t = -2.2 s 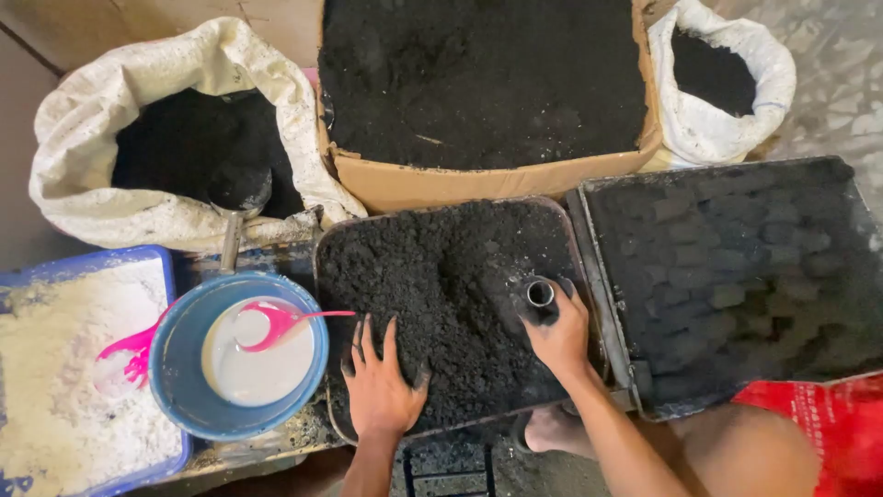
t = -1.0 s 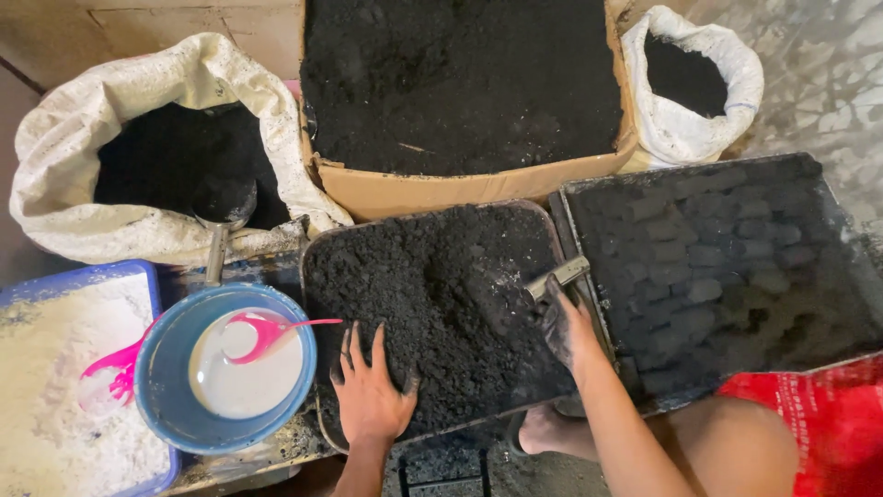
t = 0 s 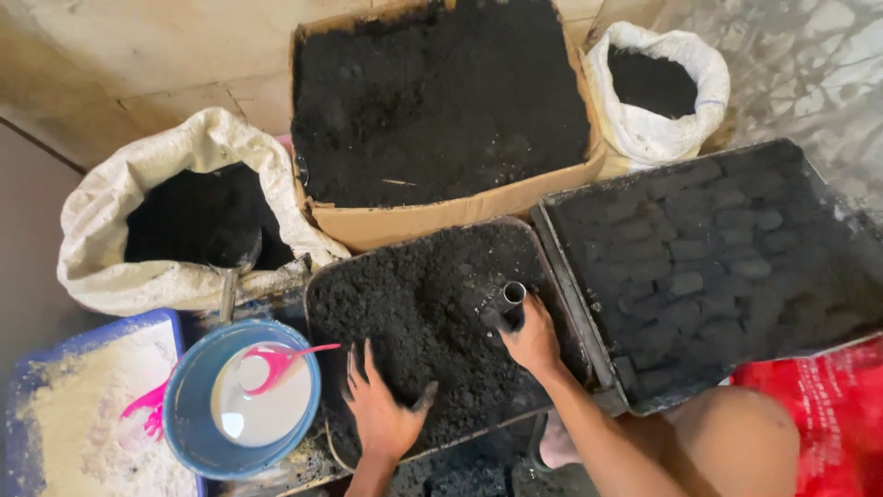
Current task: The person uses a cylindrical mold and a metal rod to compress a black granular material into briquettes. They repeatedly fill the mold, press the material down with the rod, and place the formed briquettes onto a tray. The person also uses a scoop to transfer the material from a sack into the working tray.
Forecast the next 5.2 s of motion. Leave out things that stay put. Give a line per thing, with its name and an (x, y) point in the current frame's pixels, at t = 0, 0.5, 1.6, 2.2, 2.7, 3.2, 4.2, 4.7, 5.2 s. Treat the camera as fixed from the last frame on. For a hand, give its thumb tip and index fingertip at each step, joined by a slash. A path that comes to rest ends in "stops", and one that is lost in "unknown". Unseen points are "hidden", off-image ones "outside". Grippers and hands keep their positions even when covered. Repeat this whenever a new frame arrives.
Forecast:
left hand: (435, 382)/(365, 340) (478, 362)/(467, 316) (435, 333)/(425, 303) (417, 333)/(403, 300) (413, 338)/(396, 302) (467, 336)/(456, 279) (433, 350)/(419, 320) (492, 330)/(488, 285) (497, 318)/(497, 274)
right hand: (496, 321)/(519, 289) (497, 323)/(511, 295) (488, 330)/(501, 307) (492, 330)/(504, 308) (494, 329)/(508, 309) (493, 321)/(519, 280) (490, 327)/(503, 298) (494, 330)/(503, 303) (493, 329)/(503, 307)

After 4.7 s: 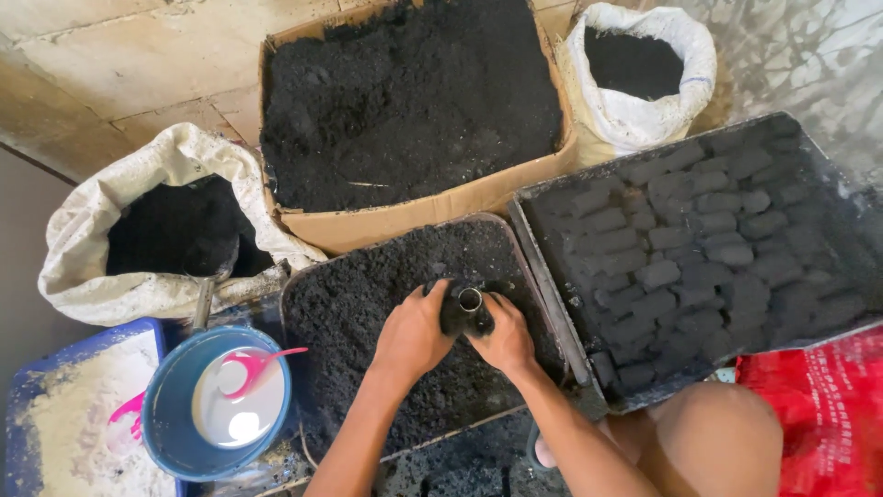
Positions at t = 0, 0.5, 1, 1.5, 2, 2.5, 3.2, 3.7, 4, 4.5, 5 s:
left hand: (452, 328)/(449, 283) (457, 316)/(459, 271) (465, 318)/(463, 271) (463, 315)/(469, 285) (455, 334)/(463, 300) (443, 362)/(413, 295) (439, 315)/(448, 276) (447, 316)/(460, 266) (438, 319)/(456, 277) (463, 341)/(458, 308) (466, 330)/(469, 296)

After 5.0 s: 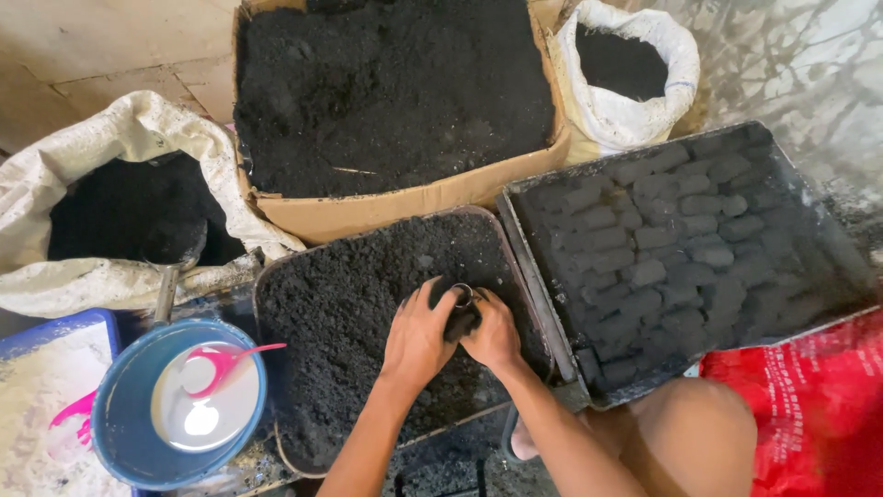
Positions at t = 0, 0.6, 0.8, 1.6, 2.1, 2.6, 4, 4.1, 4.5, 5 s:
long metal tamping rod: (537, 297) (537, 297) (537, 297) (537, 297) (537, 297) (537, 297) (541, 286) (548, 277) (574, 259) (560, 251)
left hand: (455, 326)/(460, 291) (460, 316)/(456, 300) (430, 311)/(427, 276) (438, 320)/(438, 279) (451, 317)/(445, 269) (434, 331)/(410, 294) (362, 467)/(341, 409) stops
right hand: (459, 319)/(461, 305) (456, 317)/(462, 306) (451, 319)/(461, 302) (449, 320)/(463, 312) (451, 321)/(464, 309) (450, 334)/(462, 290) (569, 372)/(581, 347) (574, 360)/(593, 328) (610, 253)/(638, 223) (642, 218)/(655, 210)

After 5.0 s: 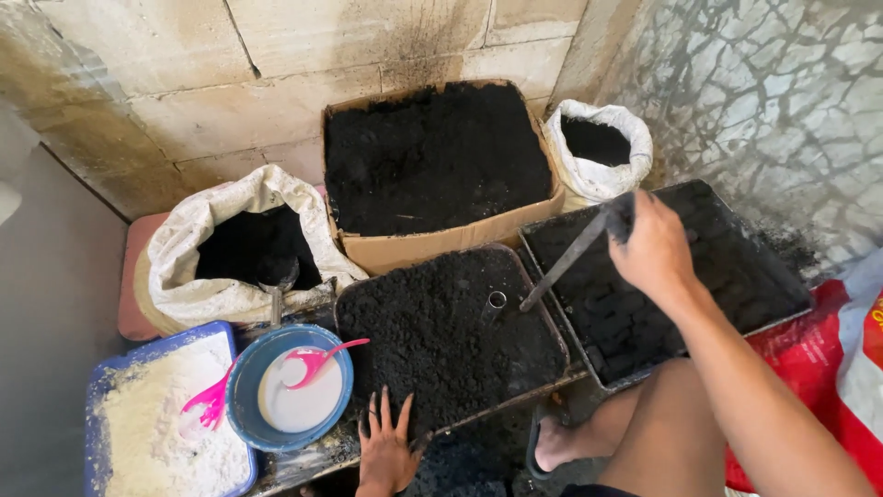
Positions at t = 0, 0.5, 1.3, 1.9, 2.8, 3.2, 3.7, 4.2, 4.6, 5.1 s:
long metal tamping rod: (568, 258) (539, 284) (521, 262) (511, 273) (506, 270) (505, 271) (514, 265) (514, 254) (507, 264) (508, 267)
left hand: (432, 436)/(411, 392) (433, 430)/(412, 390) (436, 427)/(411, 391) (479, 371)/(444, 345) (505, 312)/(503, 311) stops
right hand: (617, 226)/(623, 221) (555, 241)/(555, 257) (536, 196)/(542, 217) (540, 225)/(524, 248) (531, 217)/(517, 252) (516, 217)/(513, 254) (520, 192)/(533, 233) (514, 189)/(524, 223) (502, 220)/(505, 235) (508, 208)/(516, 224)

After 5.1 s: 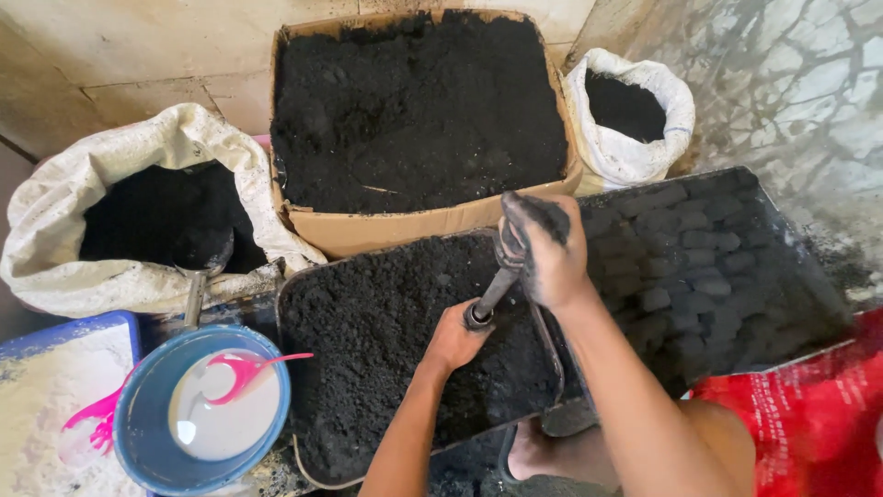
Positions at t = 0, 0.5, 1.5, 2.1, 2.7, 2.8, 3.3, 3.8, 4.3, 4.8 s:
long metal tamping rod: (501, 284) (502, 286) (510, 285) (530, 286) (503, 275) (513, 284) (520, 283) (523, 294) (538, 289) (513, 248)
right hand: (510, 204)/(520, 229) (528, 195)/(514, 245) (534, 209)/(509, 253) (554, 218)/(554, 207) (521, 194)/(501, 248) (506, 211)/(516, 248) (538, 191)/(530, 244) (569, 206)/(536, 247) (544, 208)/(555, 265) (530, 203)/(509, 246)

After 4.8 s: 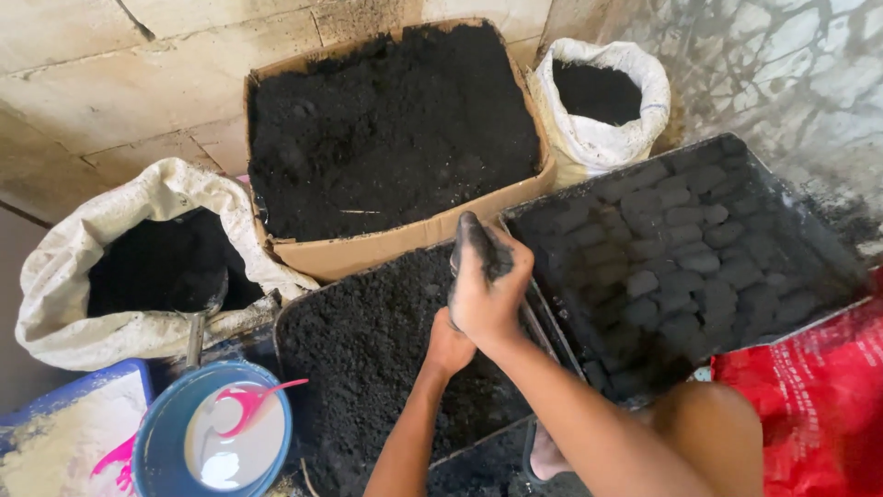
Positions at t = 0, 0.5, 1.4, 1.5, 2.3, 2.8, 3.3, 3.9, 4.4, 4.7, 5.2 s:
long metal tamping rod: (458, 265) (458, 307) (462, 297) (459, 298) (458, 310) (457, 319) (449, 294) (463, 311) (448, 270) (456, 303) (453, 303)
right hand: (466, 220)/(456, 263) (475, 210)/(462, 258) (451, 246)/(455, 240) (446, 224)/(458, 260) (443, 231)/(443, 278) (415, 267)/(450, 303) (435, 239)/(452, 292) (460, 267)/(469, 310) (457, 230)/(449, 272) (447, 239)/(444, 256) (471, 229)/(460, 270)

